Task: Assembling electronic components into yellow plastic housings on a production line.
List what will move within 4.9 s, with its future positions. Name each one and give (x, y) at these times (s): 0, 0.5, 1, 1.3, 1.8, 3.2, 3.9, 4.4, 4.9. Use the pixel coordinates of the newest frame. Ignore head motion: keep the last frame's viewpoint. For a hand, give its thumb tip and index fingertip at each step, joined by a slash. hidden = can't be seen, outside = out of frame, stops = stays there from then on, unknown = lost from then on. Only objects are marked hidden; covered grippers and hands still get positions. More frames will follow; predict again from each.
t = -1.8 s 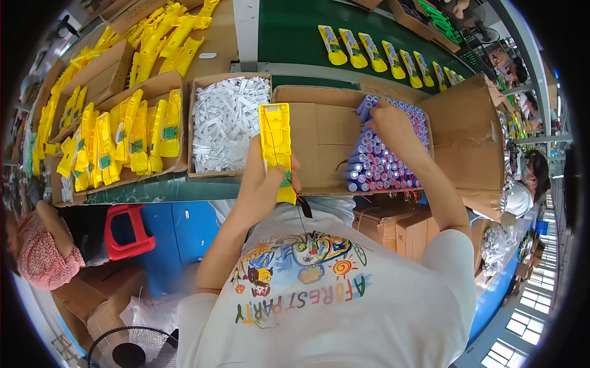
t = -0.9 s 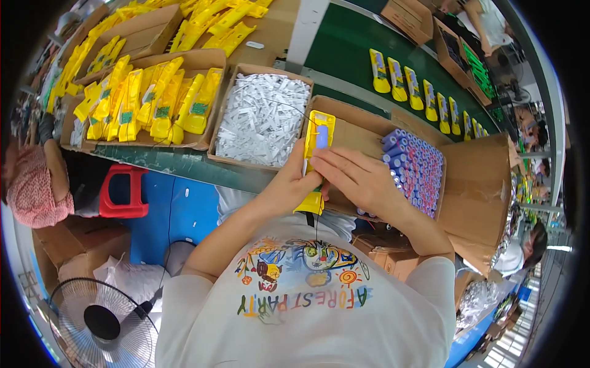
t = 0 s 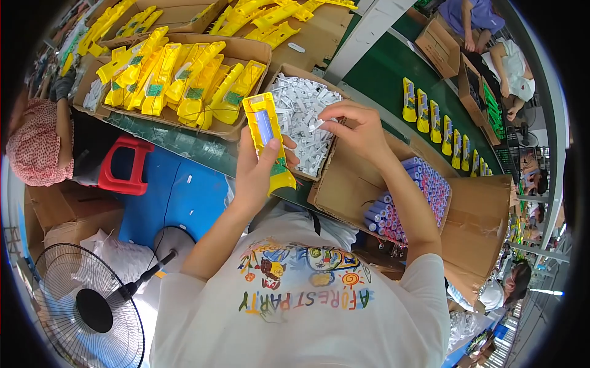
yellow plastic housing: (269, 144) (287, 144) (301, 158) (306, 157) (396, 77) (415, 100) stops
yellow plastic housing: hidden hidden hidden hidden hidden (334, 156) (332, 167) (317, 180) (243, 148)
purple cylindrical battery: (265, 127) (280, 124) (304, 140) (310, 141) (406, 68) (417, 92) stops
purple cylindrical battery: hidden hidden hidden hidden hidden hidden (343, 146) (331, 184) (239, 129)
small white plastic piece: (316, 124) (325, 120) (306, 116) (311, 119) hidden hidden hidden hidden hidden
left hand: (276, 142)/(273, 129) (290, 134)/(286, 119) (307, 154)/(307, 136) (311, 155)/(312, 137) (241, 72)/(244, 63) (335, 173)/(340, 150) (336, 178)/(342, 149) (330, 196)/(309, 162) (242, 140)/(250, 133)
right hand: (326, 127)/(323, 118) (313, 124)/(324, 116) (316, 119)/(321, 128) (318, 122)/(327, 129) (419, 58)/(415, 55) (377, 175)/(386, 167) (339, 188)/(338, 163) (316, 153)/(324, 169) (299, 117)/(288, 114)

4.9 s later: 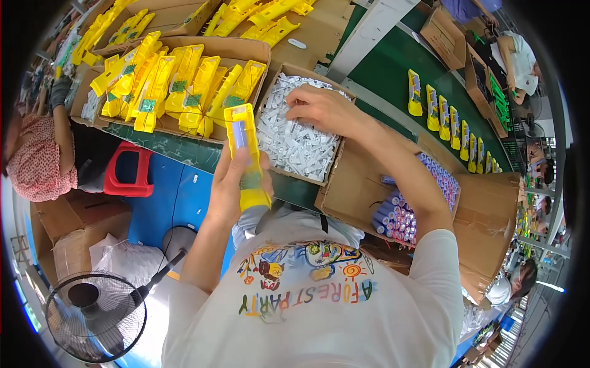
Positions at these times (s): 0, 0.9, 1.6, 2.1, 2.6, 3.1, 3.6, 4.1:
yellow plastic housing: (246, 156) (316, 156) (398, 85) (418, 89) stops
yellow plastic housing: hidden hidden (207, 80) (292, 92) (335, 133) (347, 140) (350, 143) (341, 163)
purple cylindrical battery: (241, 137) (320, 142) (401, 76) (419, 81) stops
left hand: (244, 148)/(253, 139) (325, 158)/(314, 136) (227, 104)/(226, 78) (306, 116)/(298, 79) (333, 154)/(334, 123) (343, 153)/(344, 131) (353, 155)/(352, 138) (341, 178)/(347, 158)
right hand: (303, 118)/(291, 116) (332, 122)/(341, 122) (407, 59)/(406, 58) (350, 126)/(340, 100) (346, 146)/(352, 138) (355, 147)/(364, 145) (348, 174)/(354, 172) (418, 128)/(417, 123)

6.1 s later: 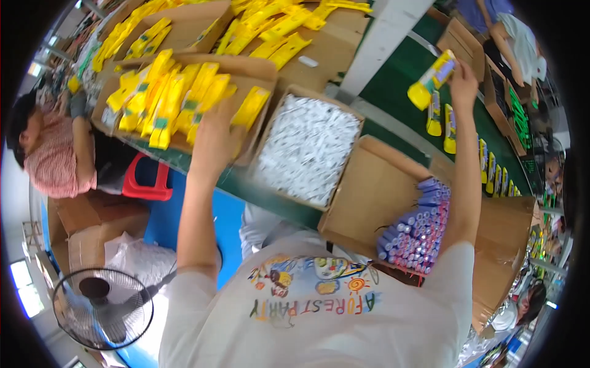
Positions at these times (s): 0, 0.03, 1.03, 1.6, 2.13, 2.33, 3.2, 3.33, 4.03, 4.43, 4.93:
yellow plastic housing: (431, 79) (426, 72) (422, 113) stops
yellow plastic housing: hidden hidden (342, 178) (347, 194) (342, 194) (274, 172) (282, 173) (284, 172) (310, 183) (417, 77) (415, 105)
purple cylindrical battery: (443, 71) (436, 63) (422, 101) stops
purple cylindrical battery: hidden hidden hidden (427, 177) (347, 187) (268, 157) (280, 161) (279, 160) (314, 172) (429, 67) (425, 79)
small white plastic piece: hidden hidden hidden hidden hidden hidden (316, 153) (325, 154) (316, 138) hidden hidden
left hand: (239, 136)/(238, 119) (230, 135)/(226, 115) (338, 183)/(339, 158) (348, 208)/(352, 186) (347, 211)/(351, 179) (291, 179)/(282, 156) (299, 179)/(285, 145) (297, 179)/(286, 145) (317, 182)/(317, 164) (176, 104)/(175, 94) (194, 97)/(184, 85)
right hand: (436, 65)/(432, 61) (446, 57)/(444, 55) (343, 205)/(349, 204) (436, 179)/(433, 172) (347, 193)/(350, 192) (308, 151)/(312, 151) (323, 158)/(326, 152) (319, 157)/(327, 148) (327, 146)/(340, 150) (437, 53)/(434, 48) (408, 86)/(403, 77)

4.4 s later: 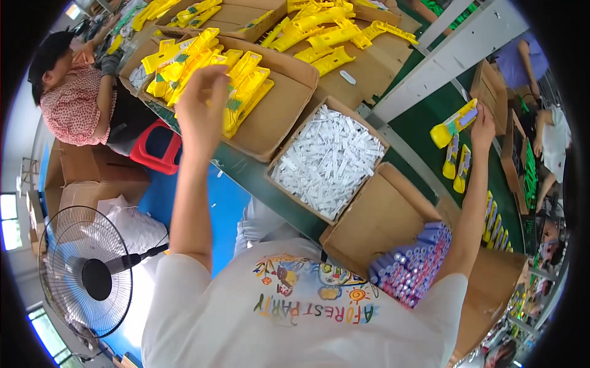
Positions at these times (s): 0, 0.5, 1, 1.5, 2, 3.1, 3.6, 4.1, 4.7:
yellow plastic housing: (454, 123) (450, 152) stops
yellow plastic housing: hidden (241, 61) (345, 186) (359, 202) (356, 216) (299, 173) (326, 207) (334, 210) (435, 124)
purple cylindrical battery: (467, 117) (462, 129) (454, 147) (454, 147) (454, 147) (454, 147) (454, 147) (454, 147) hidden
purple cylindrical battery: hidden hidden hidden hidden hidden (299, 159) (332, 194) (340, 201) (441, 115)
left hand: (223, 79)/(224, 69) (240, 77)/(233, 62) (336, 202)/(350, 162) (343, 212)/(355, 180) (338, 225)/(353, 202) (300, 181)/(302, 159) (322, 208)/(333, 190) (337, 210)/(337, 196) (195, 90)/(182, 73)
right hand: (479, 106)/(478, 100) (445, 131)/(443, 121) (362, 201)/(359, 186) (358, 204)/(362, 199) (396, 248)/(404, 239) (343, 164)/(346, 160) (357, 170)/(355, 161) (353, 179)/(362, 178) (449, 108)/(449, 108)

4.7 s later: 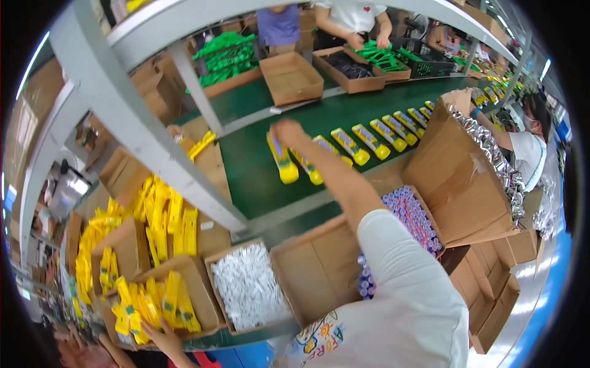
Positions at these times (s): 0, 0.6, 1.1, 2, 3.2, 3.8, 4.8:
yellow plastic housing: (282, 158) (296, 180) stops
yellow plastic housing: hidden (148, 271) (279, 278) (290, 286) (299, 292) (236, 317) (230, 314)
purple cylindrical battery: (277, 147) (291, 166) stops
purple cylindrical battery: hidden hidden hidden hidden (297, 287) (226, 310) (239, 287)
left hand: (156, 319)/(139, 316) (151, 275)/(138, 278) (278, 272)/(278, 254) (300, 288)/(284, 269) (312, 292)/(291, 267) (252, 305)/(238, 290) (232, 303)/(236, 287)
right hand: (276, 135)/(277, 134) (331, 225)/(331, 223) (329, 271)/(320, 264) (314, 297)/(314, 292) (306, 284)/(320, 283) (264, 262)/(266, 253) (244, 264)/(250, 255)

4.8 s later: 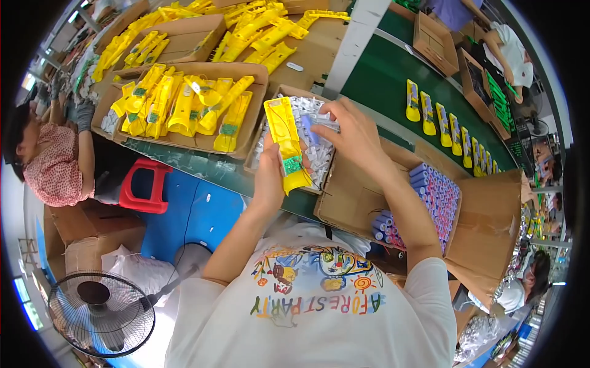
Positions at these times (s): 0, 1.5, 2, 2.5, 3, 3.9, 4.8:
yellow plastic housing: (288, 144) (255, 153) (281, 164) (297, 168) (410, 78) (409, 96) (409, 96)
yellow plastic housing: hidden hidden hidden hidden hidden (320, 156) (338, 175)
purple cylindrical battery: (311, 130) (249, 138) (280, 150) (299, 154) (418, 67) (410, 87) (410, 87)
small white plastic piece: hidden hidden (311, 114) (304, 126) hidden hidden hidden
left hand: (277, 142)/(293, 131) (263, 161)/(261, 139) (283, 158)/(292, 143) (309, 163)/(308, 148) (189, 78)/(179, 79) (317, 161)/(323, 140) (345, 189)/(341, 158)
right hand: (319, 119)/(329, 117) (302, 125)/(296, 112) (310, 120)/(307, 113) (317, 122)/(321, 115) (423, 60)/(422, 57) (332, 167)/(336, 165) (354, 178)/(361, 177)

